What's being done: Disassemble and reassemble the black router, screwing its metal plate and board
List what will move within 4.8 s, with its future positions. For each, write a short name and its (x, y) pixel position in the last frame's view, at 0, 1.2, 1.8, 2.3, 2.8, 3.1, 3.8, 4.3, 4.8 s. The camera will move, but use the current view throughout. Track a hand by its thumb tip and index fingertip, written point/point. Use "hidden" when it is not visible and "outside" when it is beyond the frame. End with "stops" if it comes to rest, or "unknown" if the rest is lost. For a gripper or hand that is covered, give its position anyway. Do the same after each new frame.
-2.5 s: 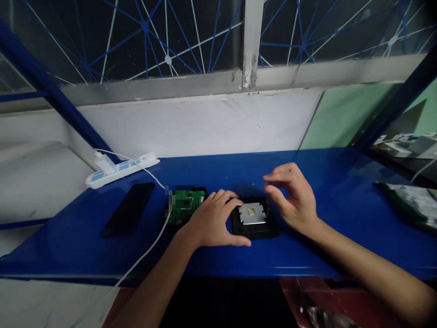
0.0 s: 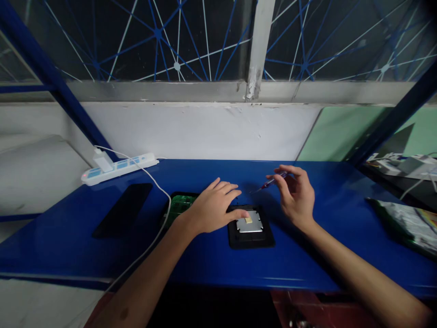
small screwdriver with clear purple and red handle: (272, 181) (245, 200) (245, 200) (240, 202) (237, 205) (233, 206) (239, 205) stops
left hand: (249, 215)/(243, 195) (250, 257)/(251, 226) (249, 250)/(250, 225) stops
right hand: (276, 178)/(279, 169) (247, 188)/(247, 178) (247, 188)/(247, 178) (246, 189)/(243, 180) (238, 193)/(238, 185) (234, 202)/(235, 190) (240, 197)/(239, 188) stops

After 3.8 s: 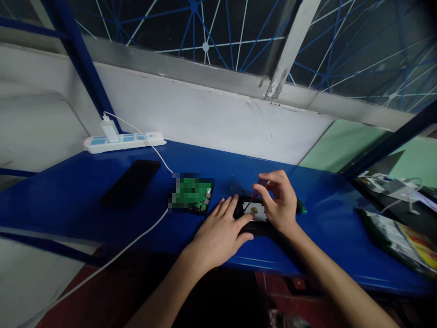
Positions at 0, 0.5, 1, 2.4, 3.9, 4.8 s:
left hand: (252, 236)/(253, 215) (251, 236)/(253, 215) (251, 237)/(253, 216) (252, 236)/(253, 216) (251, 236)/(253, 216) (243, 234)/(252, 216)
right hand: (257, 186)/(258, 178) (258, 185)/(258, 179) (255, 187)/(258, 177) (267, 184)/(260, 169) (271, 182)/(264, 172) (265, 184)/(261, 174)

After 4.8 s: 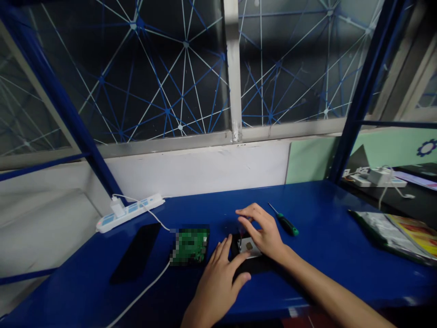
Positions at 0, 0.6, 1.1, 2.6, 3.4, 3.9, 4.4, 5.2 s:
small screwdriver with clear purple and red handle: (242, 228) (245, 222) (253, 207) hidden (258, 217) stops
silver metal plate with yellow pad: (249, 248) (249, 248) (249, 248) (249, 248) (249, 247) (249, 240) (246, 236) (243, 231)
left hand: (247, 275)/(250, 252) (246, 274)/(249, 251) (247, 264)/(242, 240) (252, 280)/(242, 236) (251, 279)/(244, 239) (251, 287)/(239, 229) (241, 248)/(243, 225) (238, 245)/(239, 220)
right hand: (243, 219)/(236, 212) (246, 213)/(240, 201) (257, 198)/(256, 191) (260, 215)/(260, 212) (254, 263)/(250, 239) (253, 252)/(249, 234) (251, 248)/(248, 229) (251, 242)/(248, 219)

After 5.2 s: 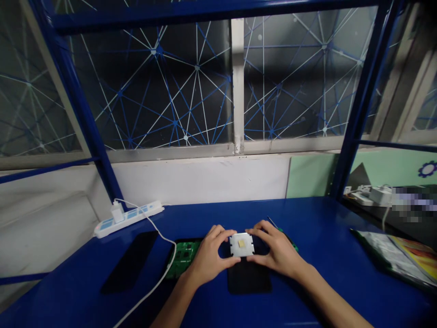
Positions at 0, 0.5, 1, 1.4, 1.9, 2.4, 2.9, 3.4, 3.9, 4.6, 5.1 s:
silver metal plate with yellow pad: (242, 245) (242, 247) (242, 245) (244, 250) (242, 247) (245, 253) (245, 256) (246, 256) (245, 258) (243, 242) (239, 251)
left hand: (236, 260)/(238, 234) (234, 258)/(238, 233) (246, 260)/(244, 232) (255, 270)/(249, 238) (245, 261)/(242, 234) (240, 266)/(241, 241) (242, 270)/(240, 243) (244, 272)/(241, 244) (240, 273)/(240, 244) (251, 254)/(244, 231) (240, 268)/(240, 238)
right hand: (249, 257)/(246, 233) (248, 259)/(246, 234) (244, 272)/(242, 230) (241, 268)/(242, 241) (247, 260)/(243, 235) (254, 264)/(250, 240) (253, 267)/(249, 240) (253, 268)/(250, 242) (252, 269)/(250, 244) (242, 267)/(241, 227) (244, 265)/(241, 239)

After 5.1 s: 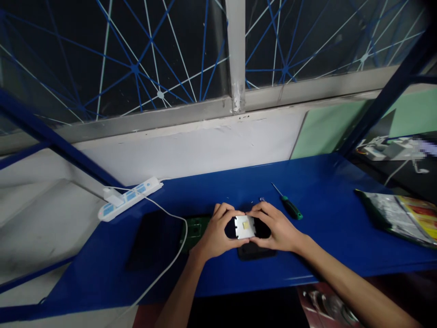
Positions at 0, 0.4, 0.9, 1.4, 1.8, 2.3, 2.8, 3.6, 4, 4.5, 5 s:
small screwdriver with clear purple and red handle: (262, 200) (262, 200) (262, 200) (262, 200) (262, 200) hidden hidden (258, 187) (256, 193) (255, 193) (267, 199)
silver metal plate with yellow pad: (244, 227) (245, 225) (246, 225) (247, 226) (248, 230) (253, 234) stops
left hand: (247, 241)/(245, 217) (242, 237)/(242, 217) (240, 237)/(241, 216) (244, 237)/(244, 217) (247, 243)/(245, 223) (251, 247)/(248, 227) (252, 245)/(248, 228) (256, 258)/(246, 227) (261, 265)/(247, 225) stops
right hand: (251, 239)/(246, 216) (253, 237)/(248, 215) (254, 238)/(249, 215) (254, 237)/(250, 217) (261, 212)/(257, 206) (263, 206)/(261, 203) (263, 206)/(261, 203) (262, 182)/(262, 170) (259, 188)/(259, 178) (258, 189)/(260, 179) (272, 191)/(273, 183)

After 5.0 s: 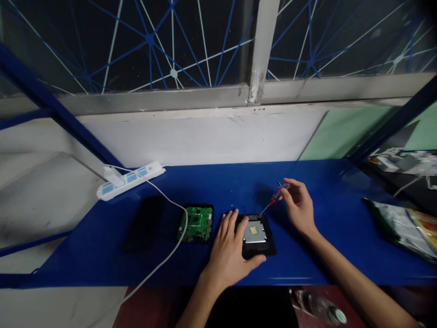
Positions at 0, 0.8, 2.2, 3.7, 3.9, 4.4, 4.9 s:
small screwdriver with clear purple and red handle: (275, 198) (278, 202) (276, 203) (273, 207) (274, 206) (273, 206) (279, 203)
left hand: (263, 261)/(249, 220) (273, 255)/(259, 219) (271, 253)/(261, 220) (252, 231)/(258, 233) (253, 231)/(258, 233) (254, 230)/(258, 230) (251, 244)/(247, 220)
right hand: (283, 190)/(285, 181) (285, 192)/(285, 185) (283, 192)/(283, 185) (281, 196)/(281, 190) (281, 197)/(281, 190) (281, 197)/(281, 190) (286, 196)/(286, 186)

